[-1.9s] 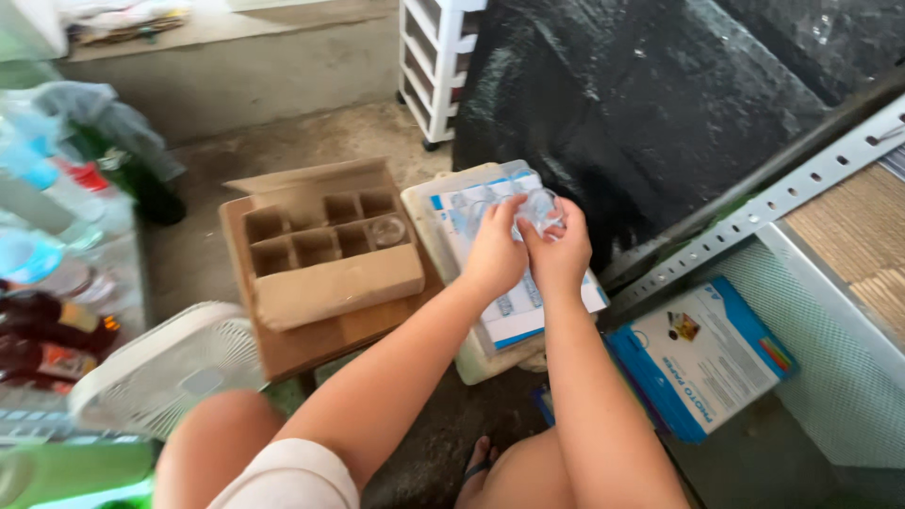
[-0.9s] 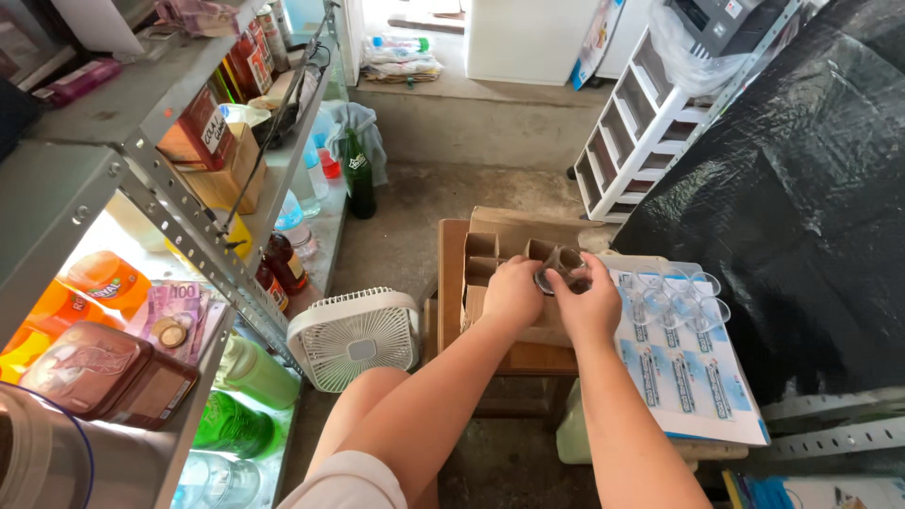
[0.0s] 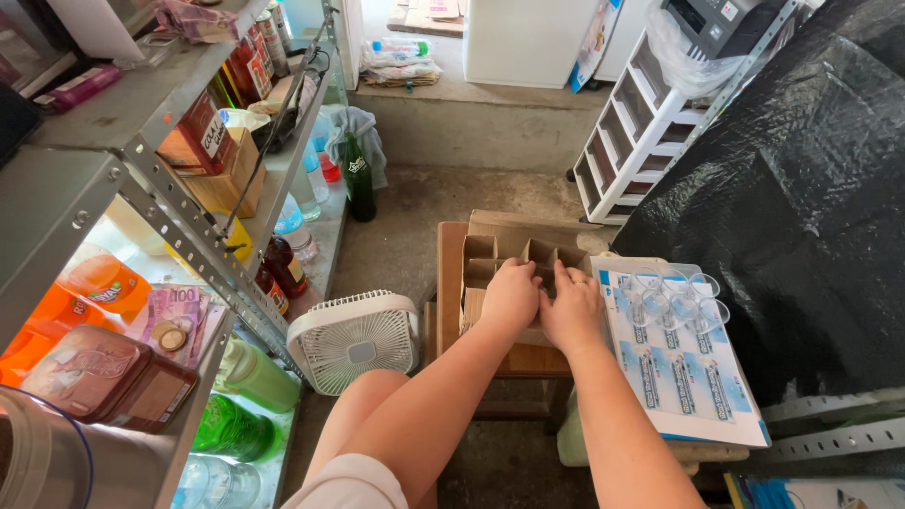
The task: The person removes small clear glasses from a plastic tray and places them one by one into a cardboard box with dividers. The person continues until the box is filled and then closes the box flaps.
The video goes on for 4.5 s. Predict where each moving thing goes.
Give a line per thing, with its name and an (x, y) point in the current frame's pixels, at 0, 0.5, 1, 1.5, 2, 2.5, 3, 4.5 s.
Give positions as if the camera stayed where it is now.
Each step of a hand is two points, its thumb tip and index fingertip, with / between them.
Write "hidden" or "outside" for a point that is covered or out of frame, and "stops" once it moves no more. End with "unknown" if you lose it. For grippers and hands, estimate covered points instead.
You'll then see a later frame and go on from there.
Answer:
small clear shot glass: (646, 308) (646, 308) (646, 308) (646, 308) (641, 302) (642, 310) (671, 299) (524, 260)
left hand: (537, 279)/(534, 266) (537, 286)/(532, 275) (570, 290)/(571, 272) (650, 307)/(644, 290) (657, 321)/(625, 293) (667, 324)/(635, 302) (689, 307)/(651, 278) (501, 285)/(495, 261)
right hand: (541, 294)/(558, 264) (541, 293)/(554, 270) (573, 302)/(574, 289) (664, 324)/(672, 321) (638, 327)/(652, 314) (640, 333)/(652, 324) (671, 312)/(691, 296) (512, 276)/(522, 247)

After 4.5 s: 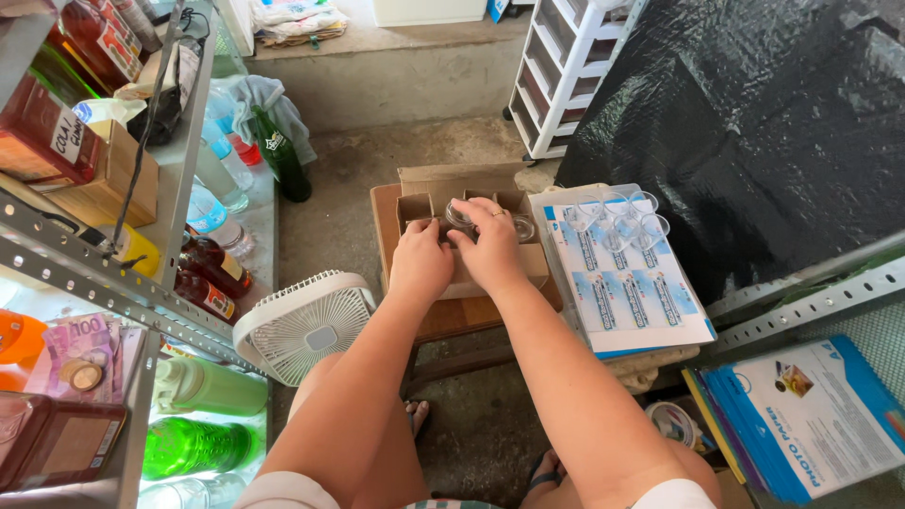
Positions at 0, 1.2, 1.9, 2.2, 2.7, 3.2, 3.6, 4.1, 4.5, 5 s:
small clear shot glass: (461, 216) (459, 230) (453, 240) stops
small clear shot glass: (622, 232) (622, 232) (624, 232) (623, 236) (624, 240) (599, 203) (466, 214) (423, 228) (416, 234) (414, 238)
left hand: (445, 246)/(434, 222) (462, 246)/(452, 242) (614, 238)/(608, 224) (622, 246)/(604, 232) (625, 252)/(605, 235) (603, 214)/(578, 195) (440, 226)/(444, 208) (404, 231)/(405, 226) (405, 233)/(397, 222) (401, 242)/(401, 234)
right hand: (452, 235)/(456, 203) (472, 244)/(467, 238) (630, 241)/(644, 233) (646, 233)/(646, 237) (640, 244)/(645, 236) (588, 217)/(621, 191) (447, 232)/(485, 195) (408, 246)/(439, 212) (412, 255)/(429, 217) (412, 250)/(428, 225)

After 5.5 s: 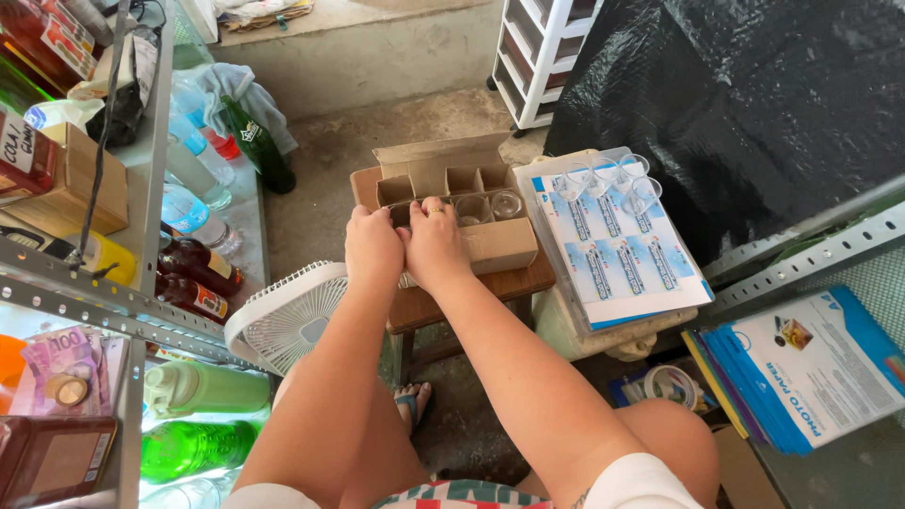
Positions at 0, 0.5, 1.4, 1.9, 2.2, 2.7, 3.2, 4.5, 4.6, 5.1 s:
small clear shot glass: (641, 195) (641, 195) (644, 203) (637, 208) (644, 206) (561, 163) (515, 166) (496, 184) stops
left hand: (393, 233)/(390, 222) (425, 210)/(413, 189) (629, 222)/(626, 208) (626, 212)/(620, 204) (626, 211)/(626, 200) (523, 170)/(541, 154) (484, 174)/(497, 163) (487, 200)/(482, 193) (486, 201)/(482, 190) (492, 207)/(487, 189)
right hand: (400, 232)/(416, 206) (442, 215)/(433, 204) (642, 216)/(665, 197) (625, 216)/(654, 198) (633, 216)/(665, 199) (544, 174)/(583, 152) (499, 177)/(530, 148) (495, 198)/(504, 171) (496, 196)/(505, 170) (514, 199)/(518, 180)

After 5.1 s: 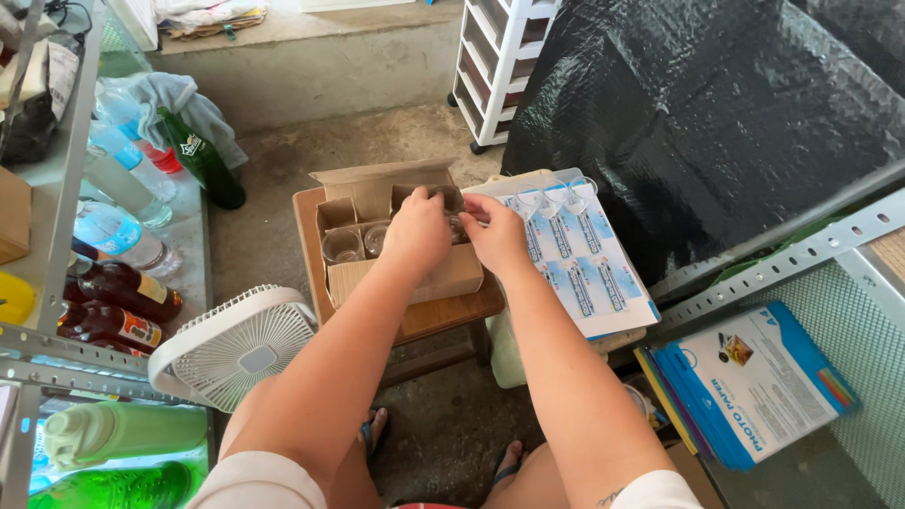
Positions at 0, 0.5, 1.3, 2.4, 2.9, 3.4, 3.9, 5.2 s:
small clear shot glass: (516, 206) (516, 206) (516, 206) (532, 194) (530, 198) (545, 179) (456, 164) (424, 177)
left hand: (441, 223)/(436, 205) (459, 193)/(451, 187) (378, 173)/(374, 173) (526, 192)/(507, 172) (521, 199)/(519, 198) (526, 180)/(518, 178) (422, 161)/(429, 164) (391, 196)/(400, 180)
right hand: (462, 216)/(465, 197) (542, 220)/(540, 215) (539, 237)/(536, 232) (531, 213)/(539, 207) (530, 220)/(537, 213) (539, 188)/(563, 177) (459, 173)/(475, 153) (421, 194)/(414, 158)

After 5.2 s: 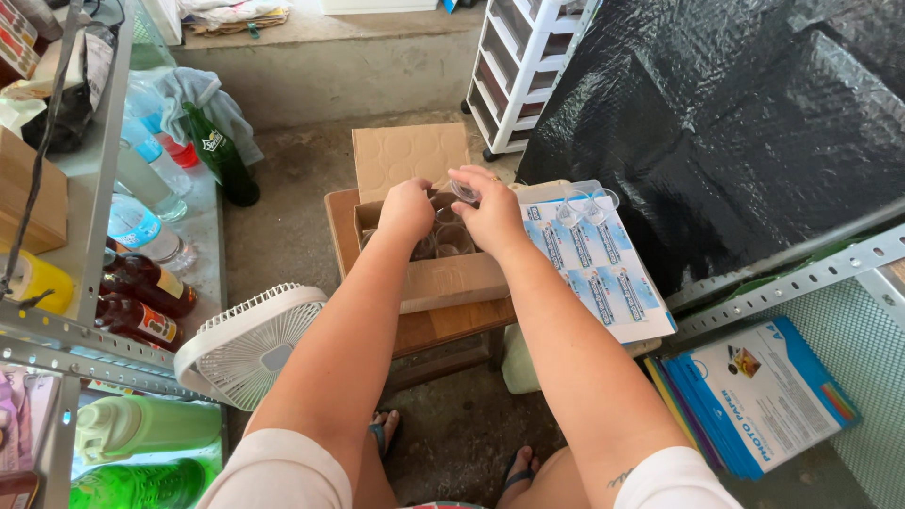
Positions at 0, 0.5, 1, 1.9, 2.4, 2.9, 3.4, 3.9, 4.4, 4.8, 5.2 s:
small clear shot glass: (461, 191) (440, 200) (440, 211) (447, 211) (449, 210) (437, 212) stops
small clear shot glass: (571, 211) (571, 211) (571, 211) (571, 211) (571, 211) (571, 211) (577, 211) (575, 225) (581, 187) (449, 157) (403, 173)
left hand: (421, 207)/(430, 191) (434, 202)/(433, 195) (428, 204)/(435, 209) (436, 199)/(439, 198) (439, 219)/(430, 206) (544, 180)/(543, 180) (567, 204)/(553, 188) (561, 224)/(562, 223) (567, 177)/(558, 163) (430, 148)/(433, 138) (393, 171)/(390, 165)
right hand: (454, 207)/(450, 172) (444, 223)/(425, 203) (457, 211)/(442, 202) (445, 230)/(461, 204) (450, 220)/(458, 199) (577, 232)/(586, 223) (571, 229)/(596, 221) (560, 235)/(581, 220) (563, 197)/(602, 175) (430, 176)/(464, 133) (399, 196)/(412, 153)

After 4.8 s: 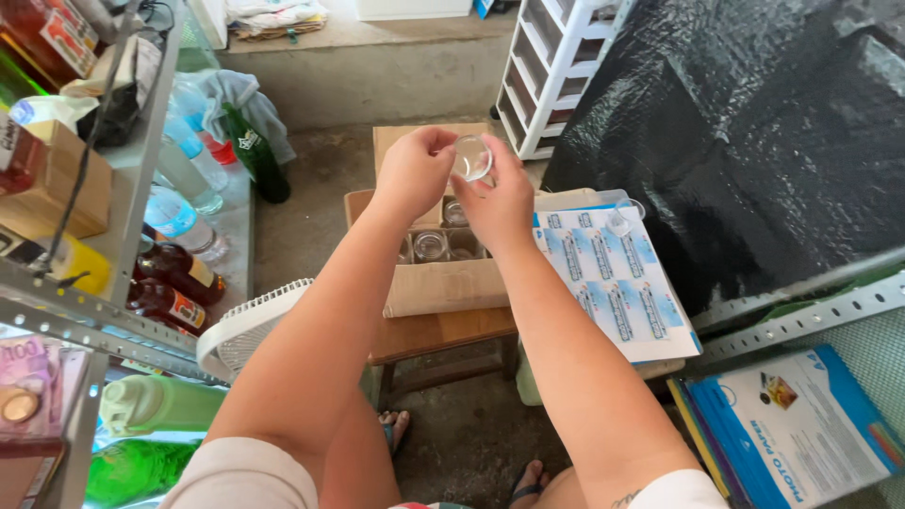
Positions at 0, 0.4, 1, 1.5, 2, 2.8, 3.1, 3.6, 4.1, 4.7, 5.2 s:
small clear shot glass: (472, 160) (427, 174) (423, 212) (431, 216) (424, 216) (424, 216) (424, 216) (424, 216) hidden hidden hidden
small clear shot glass: (625, 216) (625, 216) (625, 216) (625, 216) (625, 216) (622, 220) (626, 220) (629, 193) (436, 189) (401, 200) (390, 202)
left hand: (454, 151)/(457, 141) (418, 172)/(416, 167) (412, 200)/(415, 207) (418, 205)/(423, 208) (513, 183)/(512, 177) (615, 219)/(598, 198) (641, 230)/(615, 204) (644, 196)/(608, 184) (402, 180)/(405, 193) (373, 202)/(378, 191) (369, 211)/(380, 197)
right hand: (452, 178)/(488, 136) (423, 197)/(438, 155) (418, 223)/(420, 194) (428, 225)/(420, 184) (513, 204)/(519, 177) (624, 243)/(648, 227) (630, 235)/(643, 219) (629, 204)/(649, 190) (439, 200)/(457, 180) (398, 212)/(410, 182) (387, 210)/(382, 183)

